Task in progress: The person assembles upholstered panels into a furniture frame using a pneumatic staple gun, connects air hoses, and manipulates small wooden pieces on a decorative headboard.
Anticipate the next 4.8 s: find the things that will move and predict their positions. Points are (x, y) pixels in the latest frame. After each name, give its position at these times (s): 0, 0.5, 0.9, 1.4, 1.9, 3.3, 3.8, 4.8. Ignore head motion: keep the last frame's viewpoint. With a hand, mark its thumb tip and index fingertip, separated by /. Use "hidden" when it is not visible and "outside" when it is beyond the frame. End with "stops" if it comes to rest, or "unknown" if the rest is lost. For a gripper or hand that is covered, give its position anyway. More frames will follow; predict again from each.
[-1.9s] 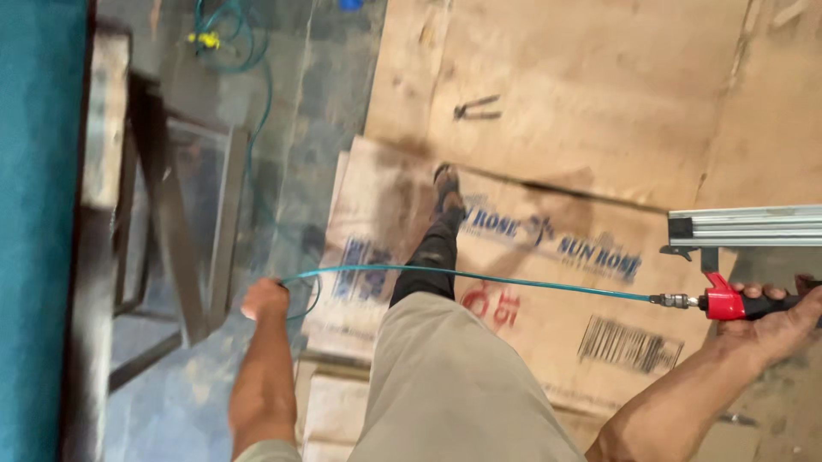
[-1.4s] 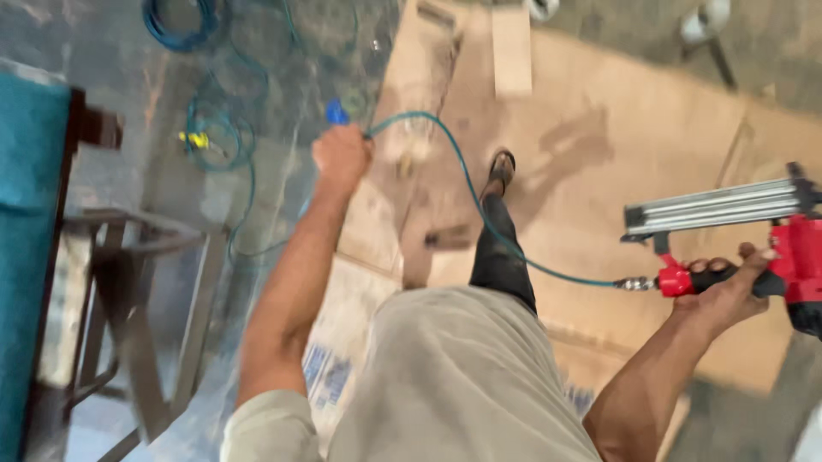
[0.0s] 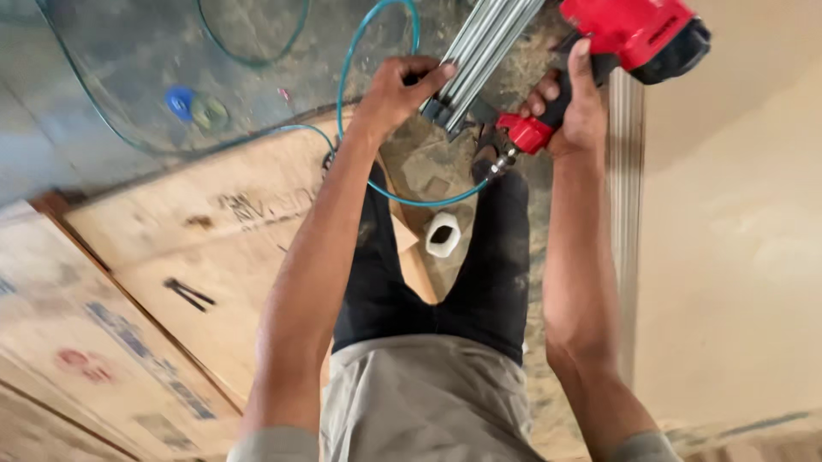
red pneumatic staple gun: (559, 51) (512, 28) (501, 86) (108, 263) outside outside outside outside
teal air hose: (344, 77) (341, 80) (316, 94) outside outside outside outside outside
left hand: (445, 75)/(438, 82) (441, 45)/(435, 65) (364, 109)/(361, 103) outside outside outside outside outside
right hand: (582, 52)/(554, 64) (535, 24)/(509, 33) (528, 86)/(503, 90) (115, 268)/(154, 237) outside outside outside outside

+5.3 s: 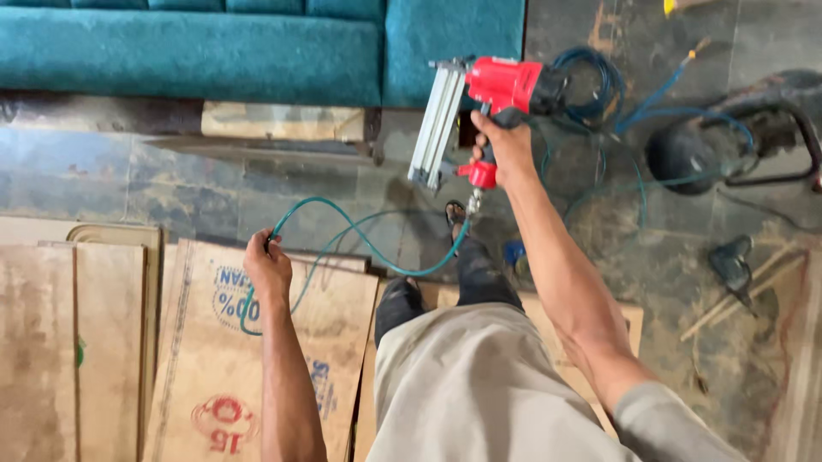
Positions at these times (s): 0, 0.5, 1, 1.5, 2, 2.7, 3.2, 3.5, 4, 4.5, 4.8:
red pneumatic staple gun: (482, 113) outside (435, 23) (435, 23) hidden hidden hidden hidden hidden hidden hidden
teal air hose: (325, 201) (327, 159) (363, 192) (363, 192) (363, 192) hidden hidden hidden hidden hidden hidden
left hand: (270, 244)/(272, 232) (308, 188)/(292, 172) (503, 122)/(498, 104) outside outside outside outside outside outside outside outside
right hand: (474, 117)/(482, 122) outside (532, 85)/(519, 86) outside outside outside outside outside outside outside outside

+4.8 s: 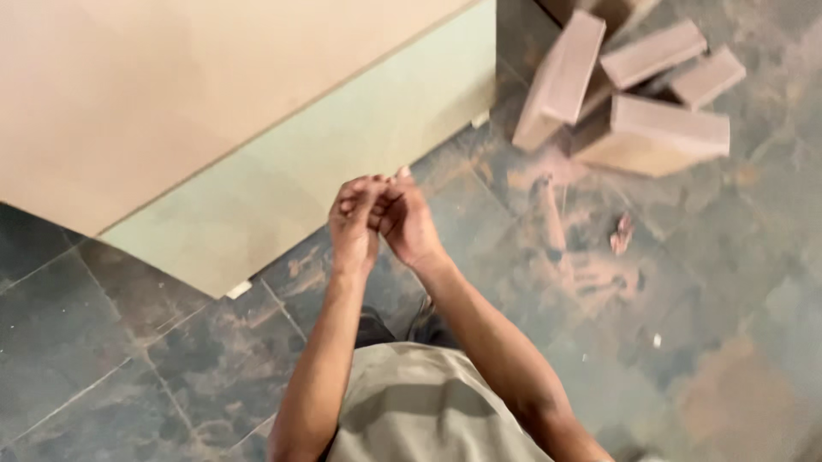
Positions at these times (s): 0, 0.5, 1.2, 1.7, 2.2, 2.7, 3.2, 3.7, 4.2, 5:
left hand: (370, 187)/(369, 181) outside outside outside outside outside outside outside outside outside
right hand: (405, 167)/(359, 187) outside outside outside outside outside outside outside outside outside

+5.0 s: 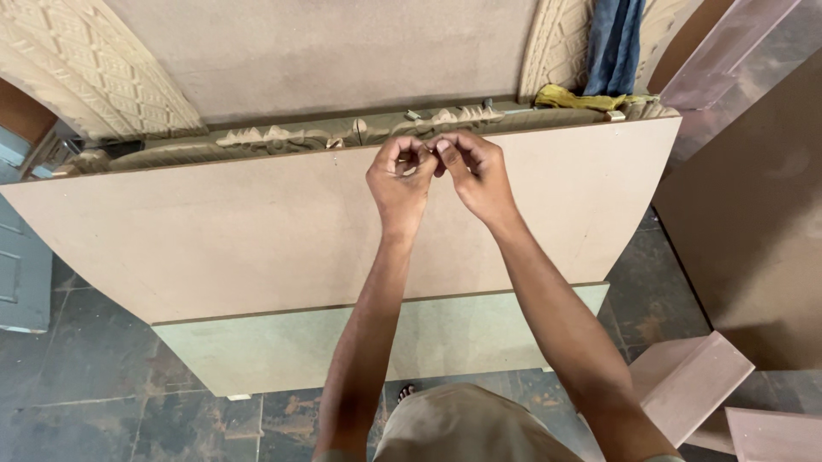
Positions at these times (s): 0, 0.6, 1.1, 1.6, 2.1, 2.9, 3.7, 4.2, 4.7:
small thin wooden sliver: (430, 149) (428, 146) (429, 151) (423, 153) (427, 150) (422, 156) (420, 151) (420, 153) (422, 122)
left hand: (432, 147)/(424, 147) (429, 145)/(422, 146) (431, 149)/(428, 152) (423, 148)/(421, 153) (426, 153)/(425, 148) (425, 154)/(419, 160) (423, 153)/(418, 154) (424, 156)/(418, 161) (422, 119)/(416, 122)
right hand: (442, 145)/(432, 146) (437, 144)/(428, 142) (441, 149)/(434, 146) (433, 148)/(426, 147) (440, 142)/(433, 152) (432, 148)/(424, 154) (428, 144)/(425, 146) (428, 148)/(426, 157) (435, 122)/(427, 115)

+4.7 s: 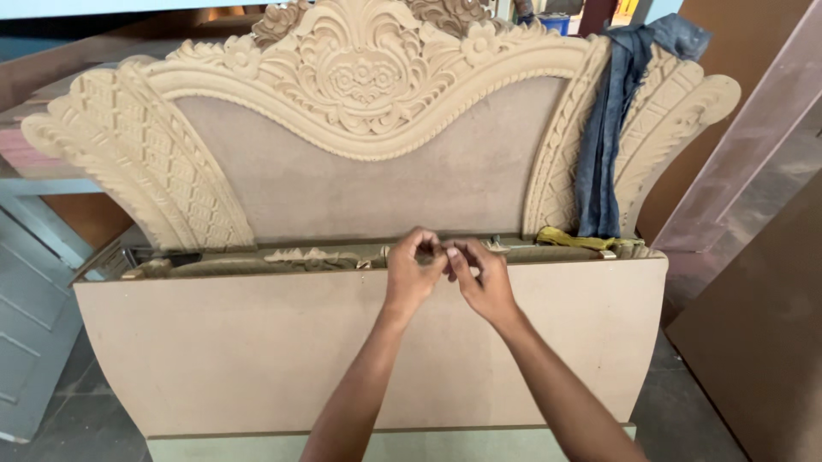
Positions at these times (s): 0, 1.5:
left hand: (442, 248)/(437, 250) (427, 165)/(424, 136)
right hand: (452, 251)/(446, 246) (485, 146)/(488, 130)

